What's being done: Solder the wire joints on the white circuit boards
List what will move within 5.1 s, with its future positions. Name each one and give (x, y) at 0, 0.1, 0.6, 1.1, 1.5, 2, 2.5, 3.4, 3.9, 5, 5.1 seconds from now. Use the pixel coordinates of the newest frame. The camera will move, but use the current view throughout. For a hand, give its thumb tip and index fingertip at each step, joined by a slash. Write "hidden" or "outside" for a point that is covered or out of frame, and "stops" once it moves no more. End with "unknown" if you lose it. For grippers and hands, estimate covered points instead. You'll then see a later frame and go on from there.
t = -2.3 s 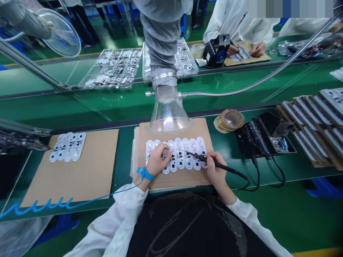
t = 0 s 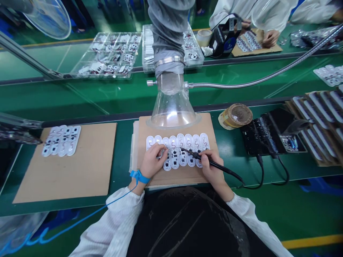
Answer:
black soldering iron: (209, 161) (209, 161) (204, 162) (202, 164) (203, 164) (200, 164) (196, 165) (191, 166) stops
thin solder wire: (168, 148) (168, 148) (163, 149) (165, 150) (163, 150) (164, 150) (150, 150) (155, 153) stops
left hand: (166, 150)/(166, 152) (166, 150)/(166, 152) (160, 152)/(159, 153) (162, 153)/(162, 154) (160, 152)/(159, 153) (161, 153)/(161, 154) (146, 152)/(147, 151) (153, 154)/(152, 157) stops
right hand: (201, 155)/(199, 155) (203, 155)/(200, 155) (199, 158)/(196, 158) (195, 159)/(194, 159) (197, 158)/(195, 158) (192, 159)/(191, 159) (189, 164)/(191, 159) (184, 162)/(186, 161) (185, 162)/(187, 162) (182, 163)/(183, 162) (182, 163)/(183, 162)

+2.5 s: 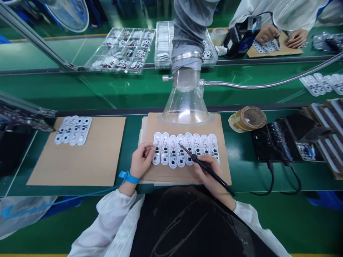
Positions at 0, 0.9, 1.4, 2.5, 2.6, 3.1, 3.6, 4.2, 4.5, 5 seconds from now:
black soldering iron: (204, 166) (199, 166) (199, 168) (196, 167) (196, 167) (196, 167) (196, 167) (191, 164) stops
left hand: (154, 148)/(154, 148) (160, 151)/(159, 154) (158, 150)/(158, 152) (159, 151)/(159, 152) (159, 151)/(159, 152) (159, 151)/(159, 154) (159, 151)/(159, 153) (152, 148)/(151, 148) stops
right hand: (196, 164)/(198, 159) (192, 162)/(193, 161) (193, 162)/(194, 162) (189, 162)/(190, 161) (189, 162)/(190, 161) (189, 161)/(190, 161) (189, 161)/(190, 161) (184, 158)/(185, 158) stops

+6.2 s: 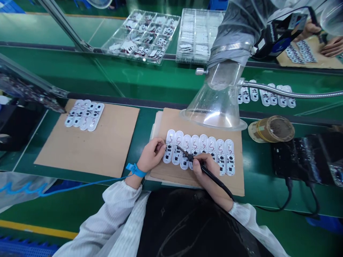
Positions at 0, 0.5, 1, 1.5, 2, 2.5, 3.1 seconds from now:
black soldering iron: (202, 166) (203, 164) (196, 163) (196, 162) (194, 161) (194, 161) (203, 165)
right hand: (195, 159)/(195, 160) (197, 158)/(198, 158) (189, 157)/(190, 157) (189, 156)/(190, 157) (185, 155)/(187, 156) (186, 155)/(187, 156) (196, 158)/(196, 159)

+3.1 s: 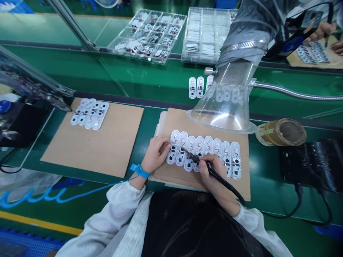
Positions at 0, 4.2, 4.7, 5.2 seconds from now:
pair of white oval circuit boards: (196, 87) (124, 120) (121, 120) (119, 120)
bunch of three white oval circuit boards: (218, 90) (218, 90) (218, 90) (142, 76)
left hand: (169, 145)/(170, 146) (124, 130)/(115, 127) (143, 80)/(137, 80) (144, 81)/(139, 81)

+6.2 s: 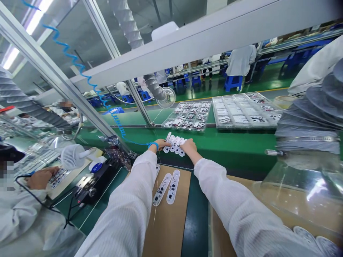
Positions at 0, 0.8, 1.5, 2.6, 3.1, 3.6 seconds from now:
thin solder wire: (156, 207) (157, 207) (121, 255) hidden hidden outside
cardboard sheet with a row of eight white circuit boards: (273, 232) (273, 232) (273, 232) (273, 232) (273, 232) (290, 254)
bunch of three white oval circuit boards: (171, 143) (165, 142) (136, 203) (122, 200) (115, 203) (115, 203)
bunch of two white oval circuit boards: (182, 146) (174, 145) (189, 185) (179, 193) stops
left hand: (170, 143)/(168, 145) (169, 143)/(167, 145) (141, 207)/(136, 200) (112, 208)/(109, 209) unknown
right hand: (182, 143)/(186, 142) (170, 142)/(173, 142) (185, 185)/(188, 177) (193, 202)/(192, 193) outside outside

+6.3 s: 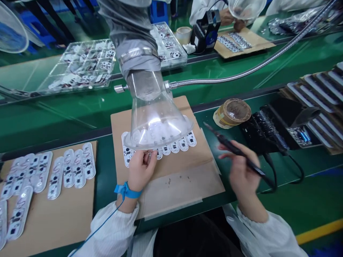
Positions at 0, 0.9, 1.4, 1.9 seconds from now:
black soldering iron: (238, 152) (224, 167) (222, 167) (221, 166)
right hand: (237, 157)/(233, 145) (213, 161)/(215, 161) (212, 160)/(214, 161) (210, 161)/(212, 160)

